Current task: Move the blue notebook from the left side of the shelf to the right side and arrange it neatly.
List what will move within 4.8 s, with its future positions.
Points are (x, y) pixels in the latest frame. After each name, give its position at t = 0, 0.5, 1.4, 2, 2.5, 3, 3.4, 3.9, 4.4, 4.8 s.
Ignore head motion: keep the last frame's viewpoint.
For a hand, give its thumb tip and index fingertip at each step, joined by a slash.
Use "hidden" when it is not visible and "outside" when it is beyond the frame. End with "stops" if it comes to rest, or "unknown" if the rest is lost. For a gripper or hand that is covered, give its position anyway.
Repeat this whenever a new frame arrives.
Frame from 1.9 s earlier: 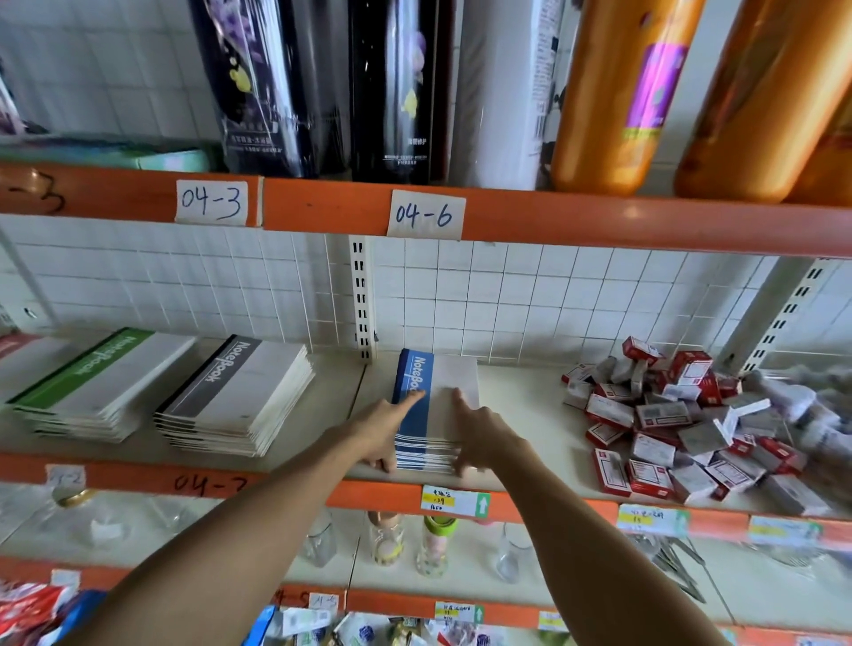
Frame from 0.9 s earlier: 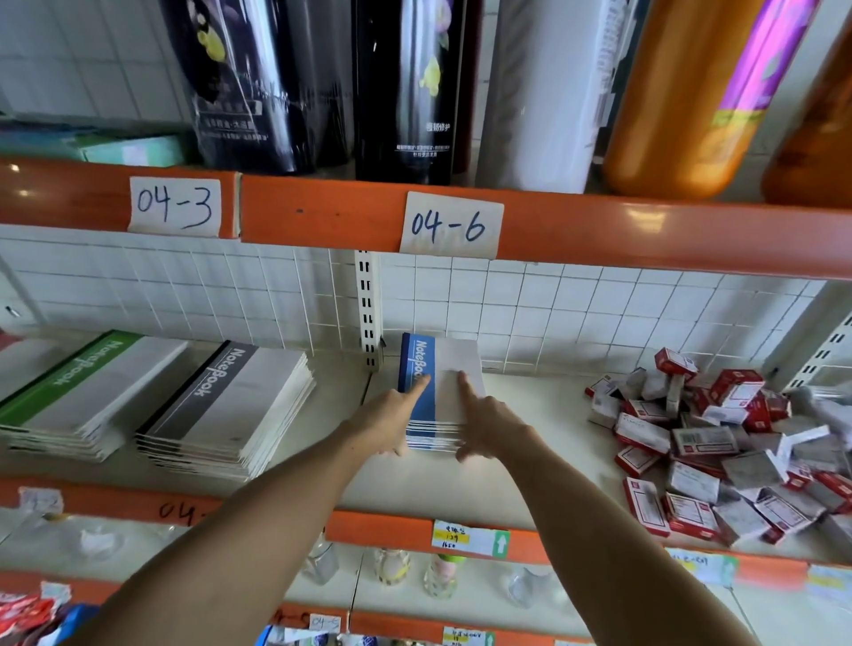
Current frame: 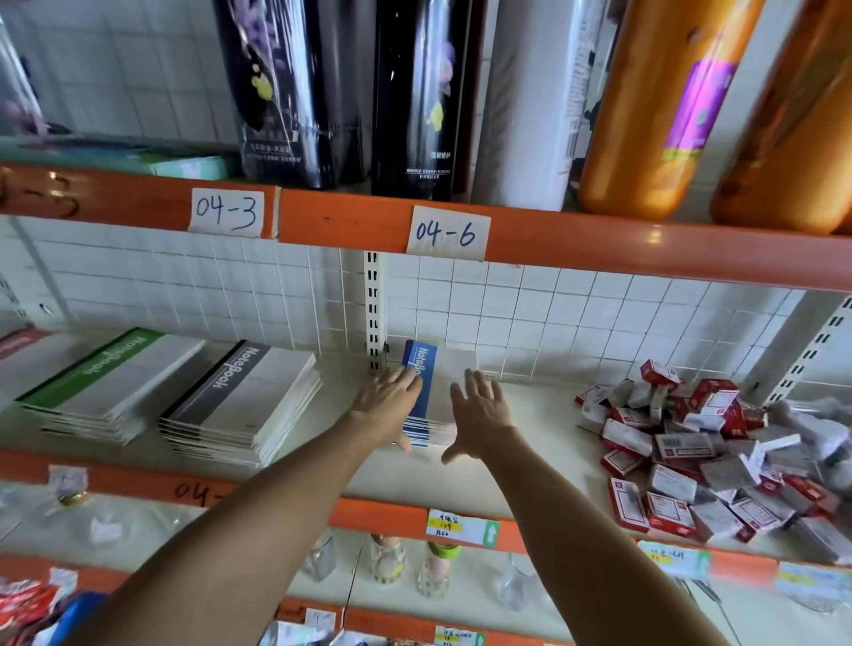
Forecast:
stack of blue and white notebooks: (435, 389) (440, 383) (435, 382) (436, 388) (437, 390) (437, 387) (435, 389) (430, 405) (425, 427) (426, 432)
left hand: (408, 447)/(417, 370) (408, 429)/(420, 381) (412, 417)/(429, 372) (388, 435)/(417, 369) (394, 425)/(419, 371) (427, 398)/(406, 388) (424, 405)/(404, 403) (413, 421)/(393, 419) (408, 441)/(385, 443) (412, 452)/(395, 454)
right hand: (442, 457)/(456, 376) (450, 440)/(447, 377) (451, 466)/(446, 406) (450, 447)/(452, 381) (455, 445)/(453, 387) (450, 402)/(473, 406) (445, 408)/(467, 414) (441, 432)/(461, 435) (434, 456)/(458, 454) (446, 465)/(455, 467)

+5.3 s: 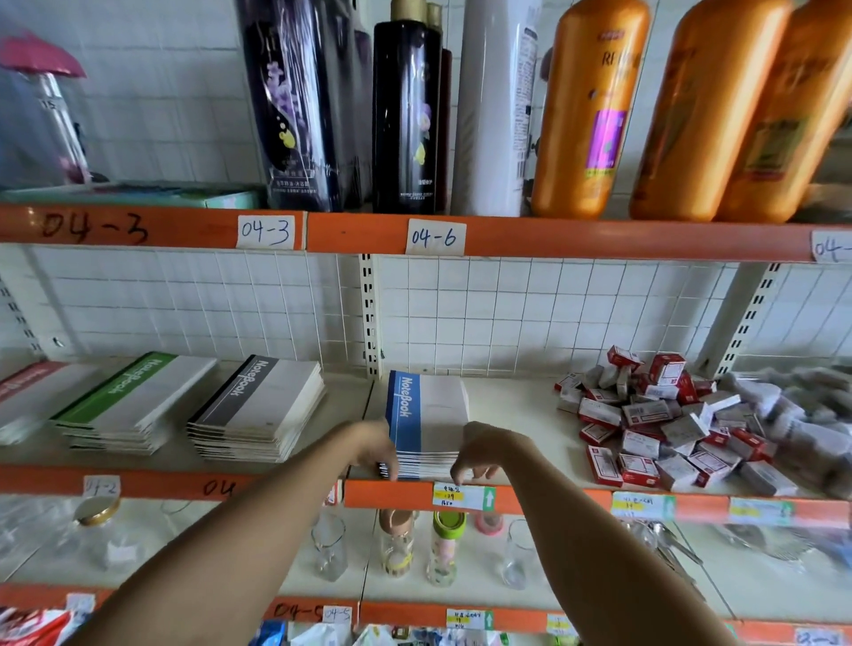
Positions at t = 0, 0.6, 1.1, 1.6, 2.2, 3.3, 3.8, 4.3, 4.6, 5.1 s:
stack of blue and white notebooks: (427, 418) (427, 415) (427, 416) (431, 422) (431, 423) (400, 412) stops
left hand: (395, 480)/(389, 450) (394, 486)/(395, 443) (410, 448)/(391, 425) (417, 420)/(399, 416) (419, 396)/(403, 404) (383, 384)/(383, 390) (371, 373)/(373, 377) (368, 369)/(368, 362) (364, 352)/(383, 368) (369, 372)/(386, 378)
right hand: (455, 486)/(463, 465) (460, 480)/(463, 448) (445, 416)/(470, 436) (443, 426)/(461, 426) (441, 407)/(459, 418) (415, 378)/(428, 390) (431, 363)/(416, 383) (435, 372)/(405, 384) (448, 373)/(424, 377) (446, 374)/(419, 375)

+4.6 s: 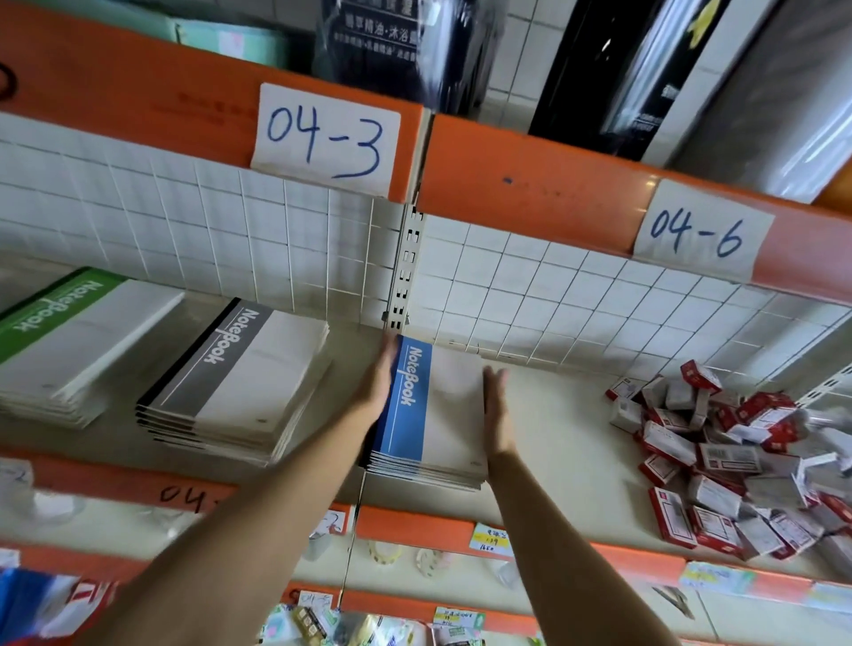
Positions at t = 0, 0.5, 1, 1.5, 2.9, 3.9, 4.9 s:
left hand: (397, 326)/(413, 344) (396, 348)/(414, 355) (365, 324)/(375, 340) (389, 343)/(393, 357) (412, 356)/(391, 371) (419, 414)/(388, 396) (391, 494)/(378, 456)
right hand: (505, 372)/(470, 370) (504, 375)/(468, 370) (518, 371)/(487, 382) (500, 372)/(451, 377) (471, 364)/(447, 399) (454, 424)/(455, 423) (475, 524)/(486, 508)

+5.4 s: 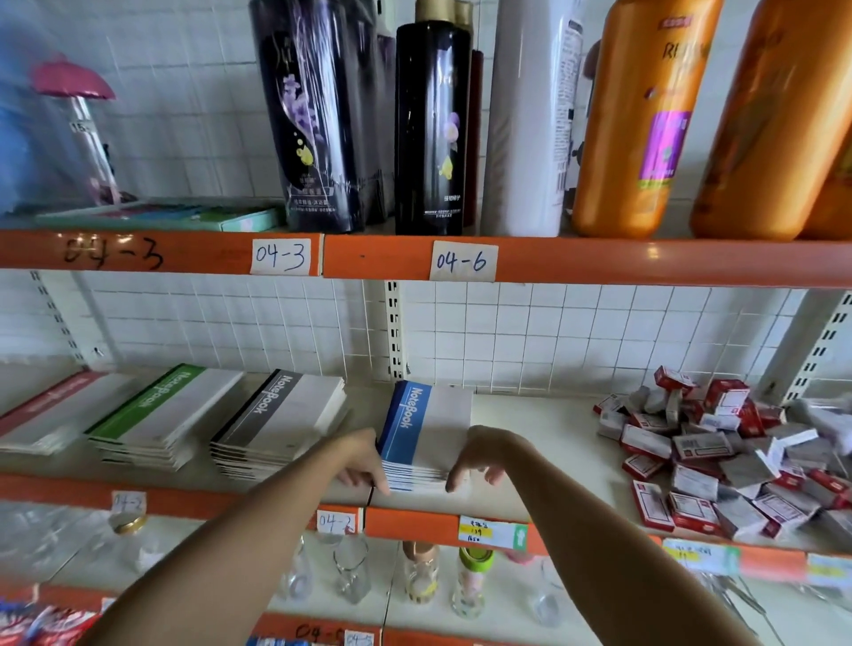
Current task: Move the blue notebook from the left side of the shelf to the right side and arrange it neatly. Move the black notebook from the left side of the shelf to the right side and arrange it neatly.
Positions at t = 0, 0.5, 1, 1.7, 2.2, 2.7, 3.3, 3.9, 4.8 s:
left hand: (385, 494)/(375, 453) (385, 493)/(409, 412) (379, 497)/(407, 410) (371, 494)/(411, 409) (370, 487)/(416, 410) (378, 489)/(413, 408) (380, 496)/(411, 410) (388, 472)/(406, 404) (217, 478)/(268, 399)
right hand: (450, 491)/(462, 458) (441, 496)/(451, 421) (433, 496)/(455, 409) (445, 497)/(456, 411) (455, 496)/(454, 417) (443, 506)/(450, 412) (432, 506)/(449, 415) (411, 462)/(442, 416) (274, 484)/(295, 398)

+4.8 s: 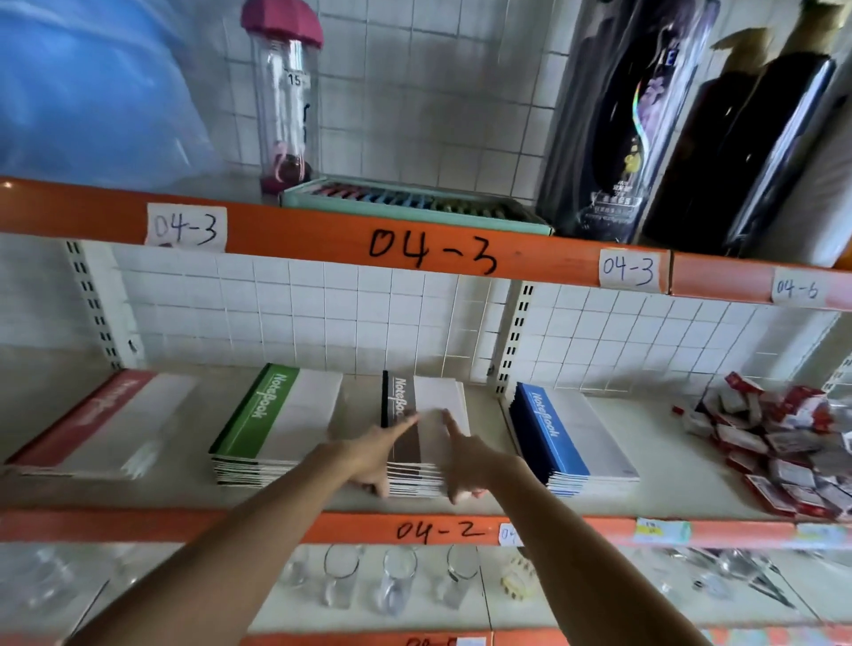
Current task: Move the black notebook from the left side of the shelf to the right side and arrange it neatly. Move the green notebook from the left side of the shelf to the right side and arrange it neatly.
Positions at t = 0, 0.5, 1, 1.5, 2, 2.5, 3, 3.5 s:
left hand: (381, 498)/(420, 408) (391, 505)/(417, 411) (393, 486)/(407, 397) (230, 503)/(256, 395) (222, 491)/(264, 408) (230, 487)/(263, 406) (225, 484)/(263, 409) (225, 481)/(264, 409)
right hand: (450, 501)/(445, 406) (444, 508)/(446, 414) (418, 488)/(437, 395) (296, 494)/(314, 406) (298, 484)/(304, 410) (289, 484)/(302, 407) (294, 487)/(305, 422) (300, 485)/(304, 427)

